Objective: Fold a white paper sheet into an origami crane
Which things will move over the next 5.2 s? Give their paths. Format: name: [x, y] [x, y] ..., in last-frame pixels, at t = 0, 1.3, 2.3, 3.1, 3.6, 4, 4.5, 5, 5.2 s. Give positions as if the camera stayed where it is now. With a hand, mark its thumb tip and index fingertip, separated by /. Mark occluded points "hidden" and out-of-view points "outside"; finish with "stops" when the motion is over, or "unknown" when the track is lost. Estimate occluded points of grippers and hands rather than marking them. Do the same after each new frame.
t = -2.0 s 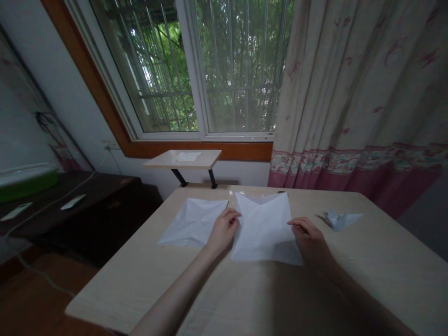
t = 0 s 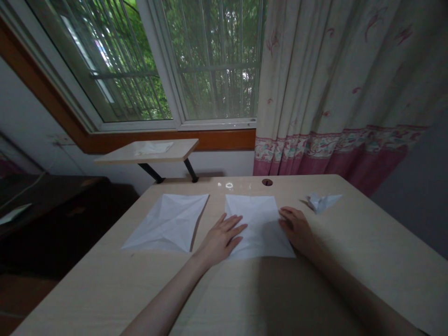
white square paper sheet: [255, 224] [257, 226] [257, 235] [253, 240] [248, 246] [245, 249] [244, 250] [245, 252] [246, 254]
left hand: [241, 238]/[249, 227] [255, 260]/[252, 230] [251, 245]/[250, 226] [256, 251]/[247, 225] [223, 216]/[222, 205] [216, 215]/[216, 203] [239, 226]/[242, 216] [245, 235]/[246, 222] [246, 239]/[249, 224]
right hand: [282, 219]/[277, 213] [280, 224]/[273, 212] [283, 221]/[270, 218] [276, 239]/[262, 225] [272, 255]/[260, 226] [264, 260]/[254, 235] [259, 272]/[246, 249] [260, 266]/[248, 254] [262, 262]/[253, 258]

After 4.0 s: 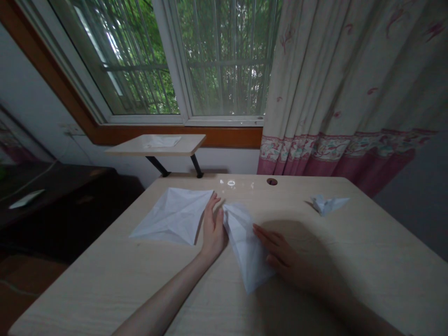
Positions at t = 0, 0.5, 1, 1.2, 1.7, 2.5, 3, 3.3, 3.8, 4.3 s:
left hand: [220, 210]/[220, 199] [242, 223]/[246, 213] [247, 232]/[249, 219] [248, 236]/[251, 222] [254, 244]/[255, 227] [254, 246]/[257, 230] [252, 243]/[256, 230] [251, 242]/[256, 230] stops
right hand: [266, 258]/[257, 233] [261, 269]/[249, 246] [262, 263]/[251, 251] [264, 260]/[255, 255] [274, 238]/[270, 241] [269, 237]/[274, 243] [271, 242]/[274, 249] [271, 249]/[275, 257] [273, 259]/[279, 266] [273, 281]/[279, 277]

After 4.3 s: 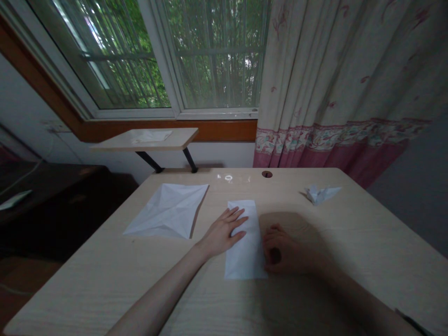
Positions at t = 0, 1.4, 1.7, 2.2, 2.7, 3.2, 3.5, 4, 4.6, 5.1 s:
white square paper sheet: [245, 241] [247, 253] [247, 253] [248, 253] [247, 251] [247, 247] [247, 247] [240, 239] [241, 241] [251, 244]
left hand: [246, 234]/[249, 220] [248, 247]/[254, 227] [248, 247]/[255, 227] unknown
right hand: [268, 270]/[274, 265] [267, 230]/[266, 235] [268, 233]/[262, 237] [267, 230]/[262, 218] [263, 232]/[257, 217] [265, 228]/[258, 219] [263, 237]/[255, 234] [262, 240]/[253, 235] [271, 229]/[259, 220] [283, 218]/[275, 204]

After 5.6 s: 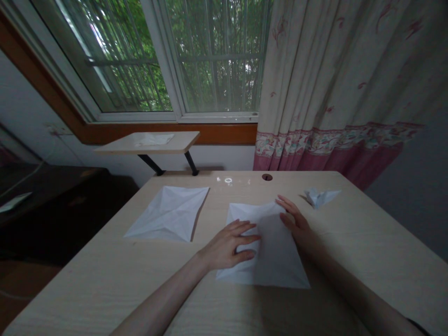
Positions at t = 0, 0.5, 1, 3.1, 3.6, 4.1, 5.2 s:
white square paper sheet: [263, 243] [259, 240] [257, 237] [255, 234] [256, 237] [256, 240] [251, 247]
left hand: [255, 259]/[263, 240] [252, 255]/[261, 237] [239, 228]/[241, 211] [221, 208]/[212, 191] [208, 205]/[229, 210] [214, 205]/[234, 218] [248, 239]/[251, 235]
right hand: [283, 215]/[278, 202] [272, 226]/[272, 204] [273, 225]/[273, 201] [281, 215]/[285, 198] [304, 213]/[294, 197] [303, 212]/[285, 204] [264, 245]/[253, 234]

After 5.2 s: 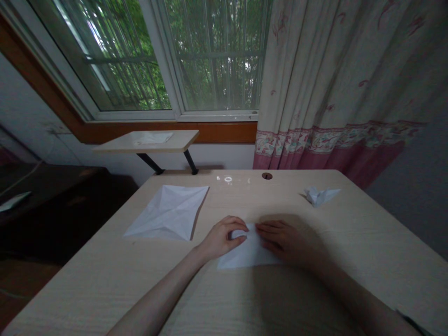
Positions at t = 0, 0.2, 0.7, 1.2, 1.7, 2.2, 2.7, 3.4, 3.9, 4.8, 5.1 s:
white square paper sheet: [251, 245] [252, 245] [252, 237] stops
left hand: [248, 238]/[251, 234] [249, 245]/[253, 232] [246, 237]/[253, 225] [252, 241]/[252, 222] [252, 240]/[252, 221] [252, 242]/[249, 219] [251, 243]/[248, 218] [249, 255]/[251, 221] [245, 259]/[251, 223] [246, 249]/[252, 229] [246, 245]/[252, 228]
right hand: [264, 243]/[252, 233] [262, 244]/[252, 230] [263, 238]/[254, 224] [258, 243]/[253, 221] [256, 244]/[254, 220] [256, 246]/[256, 219] [258, 248]/[259, 218] [265, 243]/[259, 220] [263, 256]/[257, 220] [263, 260]/[256, 223] [263, 255]/[256, 224]

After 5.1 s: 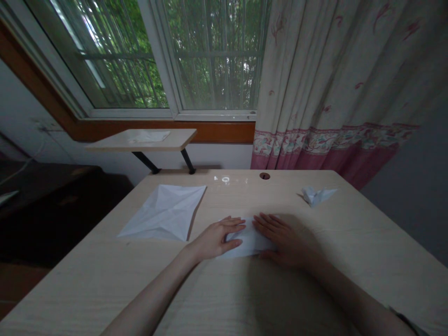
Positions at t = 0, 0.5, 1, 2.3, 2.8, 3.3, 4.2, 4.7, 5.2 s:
left hand: [243, 245]/[249, 228] [243, 248]/[249, 226] [242, 248]/[250, 230] [223, 221]/[235, 211] [228, 222]/[239, 211] [228, 221]/[236, 213] [232, 219]/[229, 219] [231, 223]/[232, 215] [234, 224]/[235, 215]
right hand: [261, 255]/[253, 223] [265, 245]/[255, 227] [267, 237]/[258, 229] [272, 223]/[271, 205] [265, 227]/[258, 209] [264, 231]/[255, 223] [269, 226]/[260, 219] [268, 224]/[263, 219] [270, 223]/[266, 214]

